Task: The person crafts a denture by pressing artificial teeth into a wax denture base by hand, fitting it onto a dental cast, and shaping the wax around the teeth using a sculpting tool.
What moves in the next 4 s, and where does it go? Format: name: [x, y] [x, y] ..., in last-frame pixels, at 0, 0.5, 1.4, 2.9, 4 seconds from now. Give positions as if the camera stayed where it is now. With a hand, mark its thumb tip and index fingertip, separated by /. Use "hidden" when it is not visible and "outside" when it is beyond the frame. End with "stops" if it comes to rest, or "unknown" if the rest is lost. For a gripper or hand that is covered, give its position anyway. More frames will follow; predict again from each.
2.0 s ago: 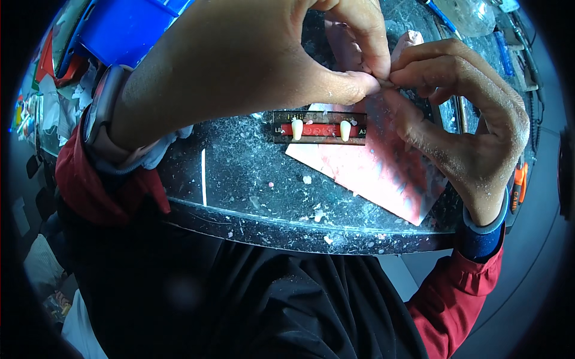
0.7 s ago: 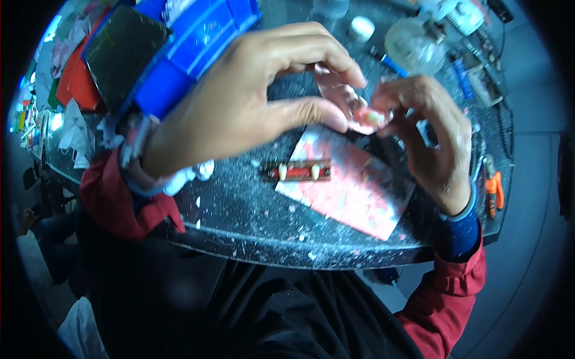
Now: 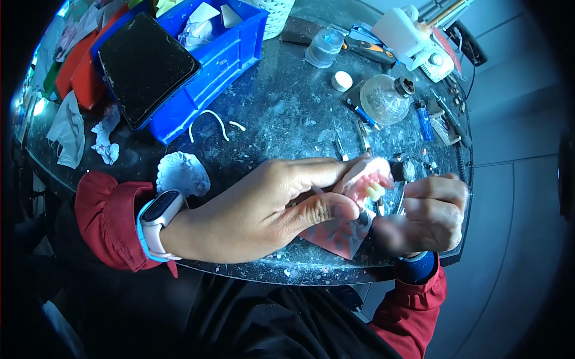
dental cast with pink wax denture and teeth: [367, 182] [348, 215] [346, 214] [337, 216] [336, 209]
left hand: [361, 212]/[366, 194] [344, 223]/[358, 198] [318, 231]/[355, 188] [332, 248]/[355, 199] [331, 244]/[351, 195]
right hand: [362, 217]/[406, 202] [351, 219]/[365, 209] [339, 223]/[365, 230] [339, 222]/[365, 224] [330, 233]/[361, 209]

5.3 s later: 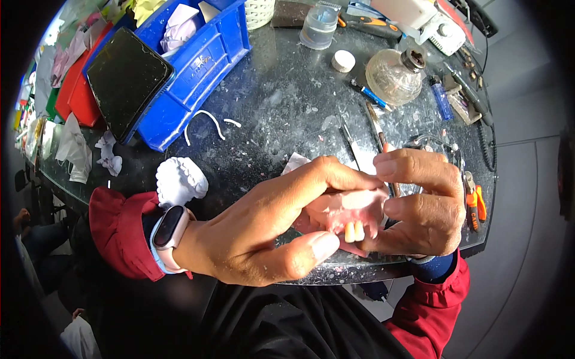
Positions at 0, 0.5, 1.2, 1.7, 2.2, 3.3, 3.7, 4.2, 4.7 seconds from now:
dental cast with pink wax denture and teeth: [347, 212] [350, 210] [355, 194] [275, 197] [296, 241] [271, 140] [275, 115] [287, 137] [291, 134]
wax knife with brown wooden handle: [382, 142] [382, 142] [382, 142] [382, 142] [382, 142] [386, 147] [491, 113] [467, 111] [460, 102]
left hand: [324, 252]/[364, 181] [325, 237]/[365, 184] [330, 262]/[342, 115] [301, 257]/[246, 142] [291, 286]/[294, 180] [297, 164]/[321, 135] [302, 139]/[304, 113] [304, 152]/[325, 124] [290, 149]/[324, 113]
right hand: [345, 228]/[392, 201] [361, 215]/[392, 199] [402, 172]/[430, 171] [371, 233]/[389, 186] [350, 233]/[341, 222] [411, 181]/[395, 168] [495, 108]/[498, 110] [462, 105]/[461, 87] [458, 102]/[460, 89]

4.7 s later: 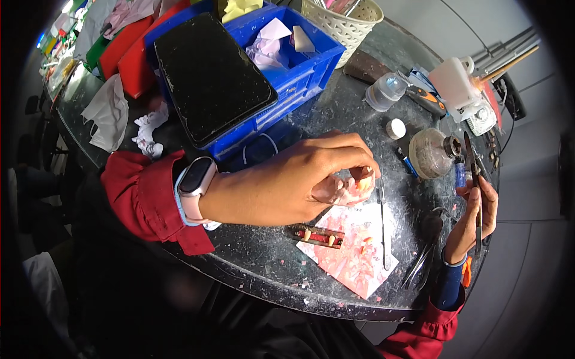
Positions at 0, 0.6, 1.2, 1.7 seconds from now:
wax knife with brown wooden handle: [476, 187] [476, 186] [470, 203] [479, 198]
left hand: [338, 198]/[378, 178] [336, 202]/[378, 197] [330, 185]/[367, 188] [340, 189]/[368, 191]
right hand: [476, 188]/[480, 176] [476, 183]/[480, 172] [463, 186]/[468, 179] [475, 189]/[481, 181]

